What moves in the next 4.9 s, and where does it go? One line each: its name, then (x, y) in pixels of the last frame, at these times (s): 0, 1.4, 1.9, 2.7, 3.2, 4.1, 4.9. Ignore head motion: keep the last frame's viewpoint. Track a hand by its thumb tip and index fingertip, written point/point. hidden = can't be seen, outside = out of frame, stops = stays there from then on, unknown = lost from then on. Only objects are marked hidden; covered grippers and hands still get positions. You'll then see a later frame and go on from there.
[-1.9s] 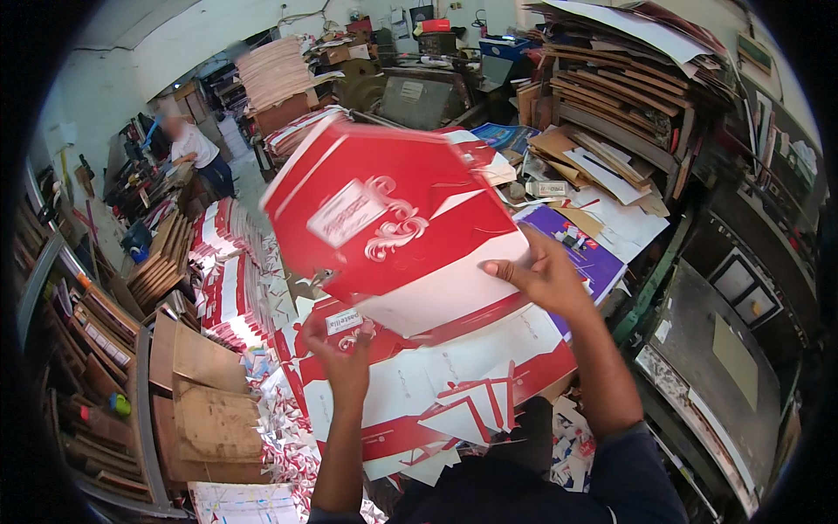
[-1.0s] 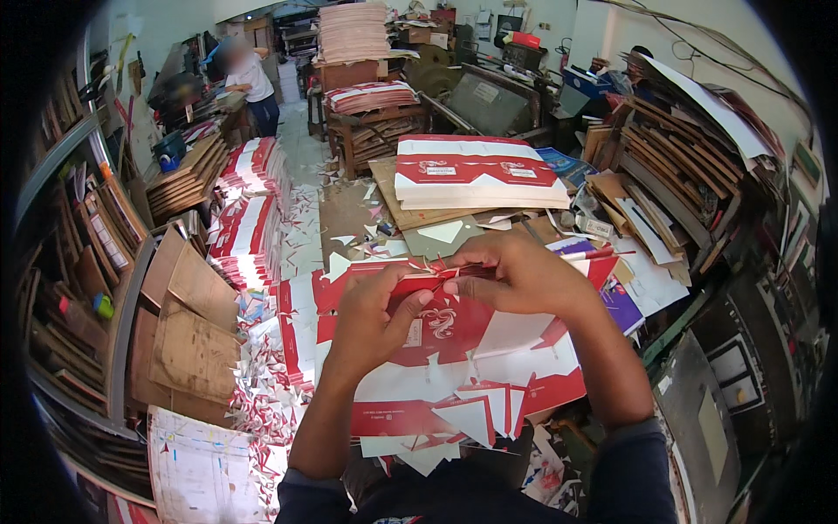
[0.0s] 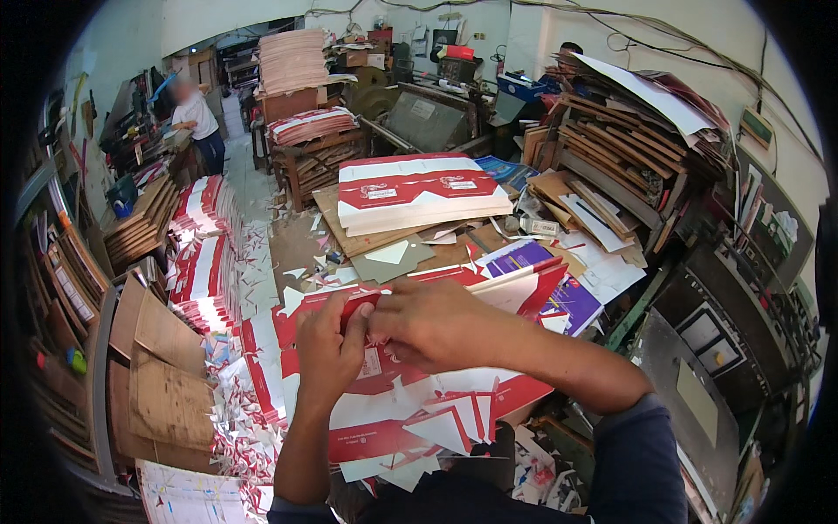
bundle of red and white single box blanks: (439, 327) (423, 335) (433, 336) (433, 322) (426, 343) (435, 350) (431, 352)
left hand: (369, 308)/(361, 307) (423, 322)/(400, 311) (426, 324)/(403, 317) (404, 324)/(384, 312) (416, 304)/(395, 283) (450, 338)/(413, 324) (453, 338)/(411, 326)
right hand: (396, 340)/(379, 322) (436, 248)/(446, 198) (463, 221)/(459, 208) (308, 457)/(246, 383) (472, 299)/(471, 288) (471, 316)/(471, 317) (487, 324)/(490, 320)

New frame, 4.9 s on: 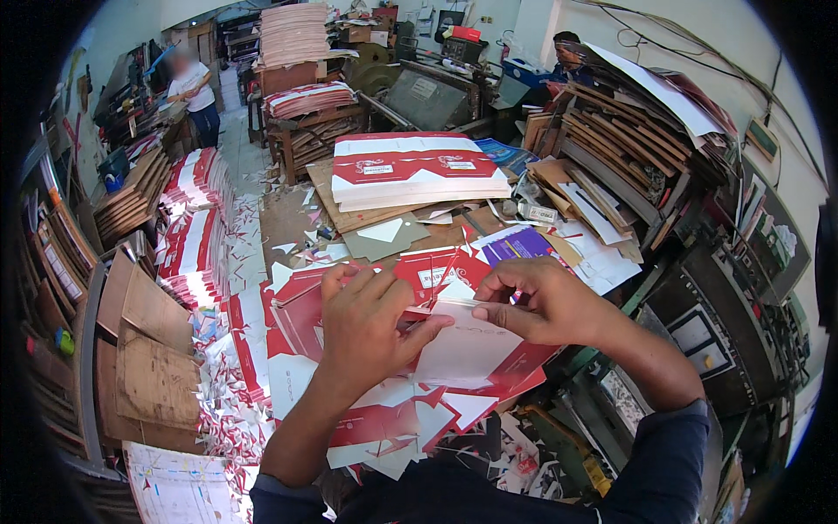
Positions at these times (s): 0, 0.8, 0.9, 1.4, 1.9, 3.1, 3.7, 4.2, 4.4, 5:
bundle of red and white single box blanks: (426, 338) (434, 336) (433, 337) (430, 341) (439, 344) hidden (442, 337) (443, 339) (454, 338) (466, 335)
left hand: (449, 324)/(405, 310) (450, 330)/(413, 313) (451, 331)/(413, 311) (448, 335)/(414, 316) (467, 353)/(467, 311) (409, 328)/(409, 276) (441, 316)/(451, 290) (430, 316)/(437, 302) (435, 307)/(446, 291) (437, 305)/(461, 272)
right hand: (486, 311)/(489, 307) (480, 303)/(482, 304) (476, 303)/(478, 308) (479, 318)/(486, 317) (466, 305)/(474, 320) (392, 311)/(367, 258) (475, 303)/(458, 302) (473, 275)/(464, 286) (621, 223)/(604, 216) (564, 358)/(576, 313)

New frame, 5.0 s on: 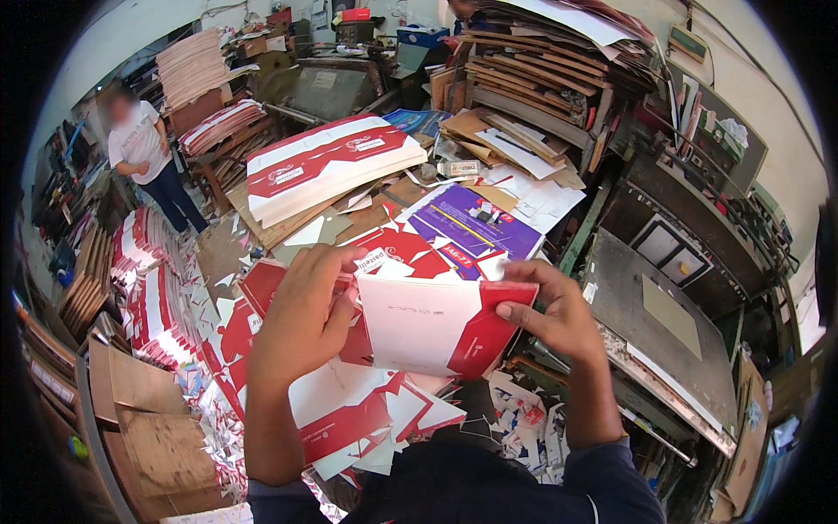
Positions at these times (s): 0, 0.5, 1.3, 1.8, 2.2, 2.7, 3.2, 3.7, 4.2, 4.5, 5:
bundle of red and white single box blanks: (386, 318) (385, 307) (360, 301) (358, 300) (359, 309) (356, 315) (334, 314) (325, 314) (323, 314) (337, 309) (339, 303)
left hand: (347, 296)/(359, 256) (456, 287)/(443, 263) (427, 259)/(414, 252) (421, 253)/(408, 251) (420, 254)/(406, 261) (425, 264)/(403, 284) (423, 259)/(405, 283) (430, 249)/(412, 268) (424, 254)/(404, 271) (427, 250)/(409, 257) (437, 302)/(427, 273)
right hand: (504, 314)/(507, 262) (486, 285)/(486, 268) (446, 272)/(444, 254) (447, 289)/(442, 271) (466, 254)/(449, 275) (435, 295)/(438, 306) (438, 298)/(445, 305) (643, 206)/(609, 184) (397, 299)/(403, 243) (458, 276)/(458, 269) (462, 269)/(463, 277)

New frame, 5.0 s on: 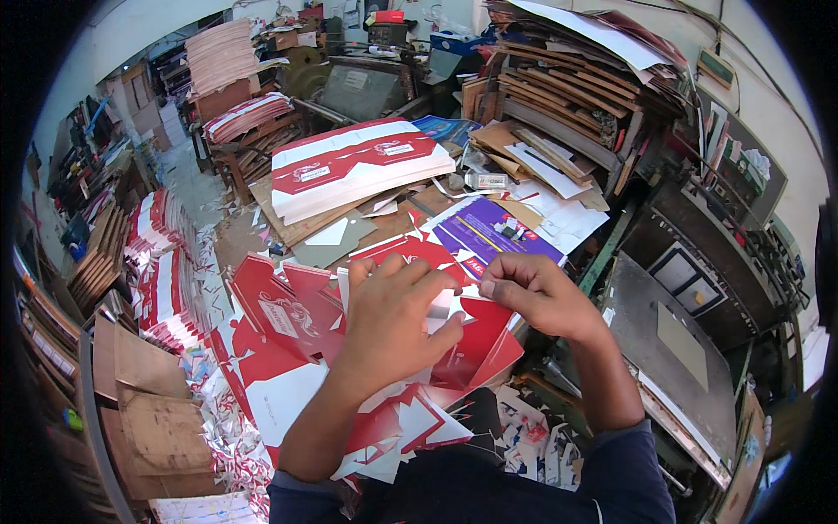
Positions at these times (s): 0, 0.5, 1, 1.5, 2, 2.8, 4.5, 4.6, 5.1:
bundle of red and white single box blanks: (360, 314) (368, 318) (351, 318) (371, 326) (375, 325) (367, 260) (344, 288) (349, 287) (247, 275)
left hand: (459, 321)/(452, 291) (471, 303)/(461, 293) (447, 278)/(428, 266) (445, 288)/(424, 276) (443, 290)/(424, 279) (202, 172)/(219, 173) (309, 272)/(288, 241) (309, 275)/(288, 241) (234, 253)/(226, 215)
right hand: (487, 290)/(486, 297) (527, 270)/(513, 271) (542, 315)/(533, 319) (468, 329)/(461, 318) (479, 312)/(468, 314) (466, 321)/(497, 234) (413, 165)/(424, 159) (419, 159)/(430, 158) (567, 341)/(559, 344)

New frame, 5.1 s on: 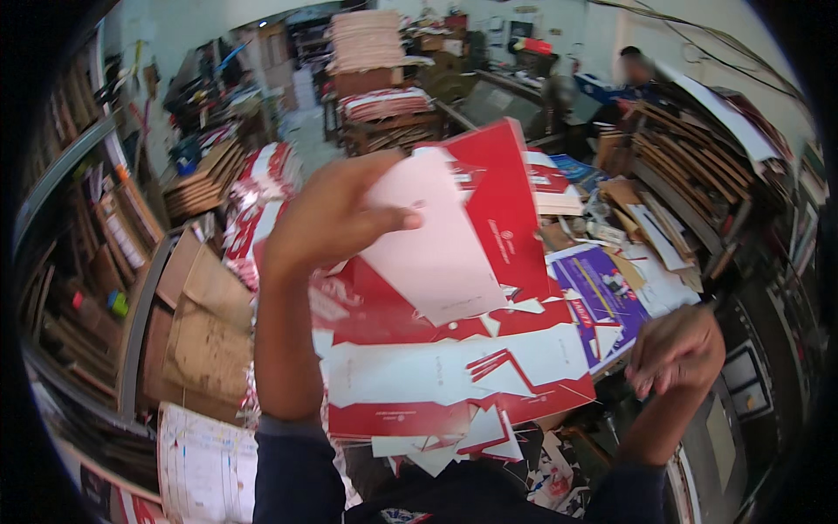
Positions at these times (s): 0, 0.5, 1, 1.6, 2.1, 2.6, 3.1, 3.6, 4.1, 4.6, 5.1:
bundle of red and white single box blanks: (426, 242) (461, 310) (456, 310) (461, 320) (462, 319) (582, 240) (494, 234) (485, 201) (529, 234) (622, 239) (616, 304)
small black and white object: (615, 290) (615, 290) (615, 290) (615, 290) (615, 290) (613, 288) (611, 287) (724, 180) hidden hidden hidden
left hand: (424, 220)/(422, 185) (496, 302)/(503, 261) (457, 329)/(425, 290) (274, 274)/(261, 255) (351, 310)/(334, 278) (451, 175)/(444, 148) (385, 201)/(381, 184) (394, 197)/(386, 188) (429, 217)/(425, 199) (495, 217)/(474, 184) (443, 193)/(423, 173)
right hand: (662, 375)/(654, 378) (534, 324)/(546, 301) (537, 327)/(542, 310) (526, 338)/(528, 318) (526, 346)/(532, 331) (637, 336)/(641, 308) (609, 294)/(621, 279) (710, 203)/(724, 197) (589, 275)/(598, 263) (661, 307)/(661, 304) (639, 336)/(642, 337)

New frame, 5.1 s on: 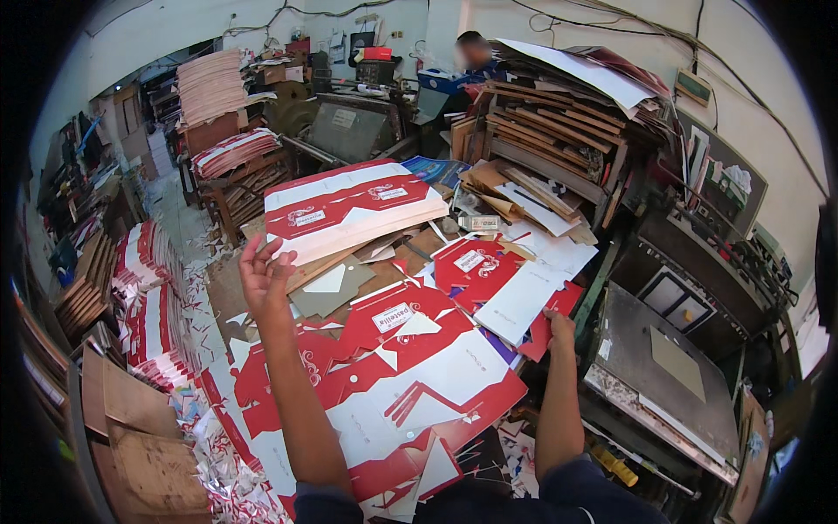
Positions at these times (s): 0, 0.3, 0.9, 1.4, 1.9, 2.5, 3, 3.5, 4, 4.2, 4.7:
stack of red and white double die-cut sheets: (380, 380) (380, 380) (363, 398) (367, 397) (354, 408) (359, 408) (313, 362) (299, 338) (314, 365) (356, 398) (357, 407)
left hand: (282, 256)/(258, 238) (176, 301)/(167, 268) (272, 463)/(255, 459) (274, 464)/(265, 458) (339, 430)/(308, 405) (256, 459)/(263, 468) (184, 432)/(188, 434) (162, 404)/(171, 415) (185, 424)/(201, 429) (242, 445)/(255, 465) (273, 400)/(251, 392)
right hand: (542, 308)/(546, 308) (545, 301)/(549, 302) (483, 349)/(492, 334) (480, 355)/(485, 355) (416, 389)/(413, 359) (466, 354)/(472, 358) (471, 281)/(477, 289) (471, 265)/(458, 267) (470, 284)/(463, 300) (471, 318)/(479, 330) (392, 332)/(394, 321)

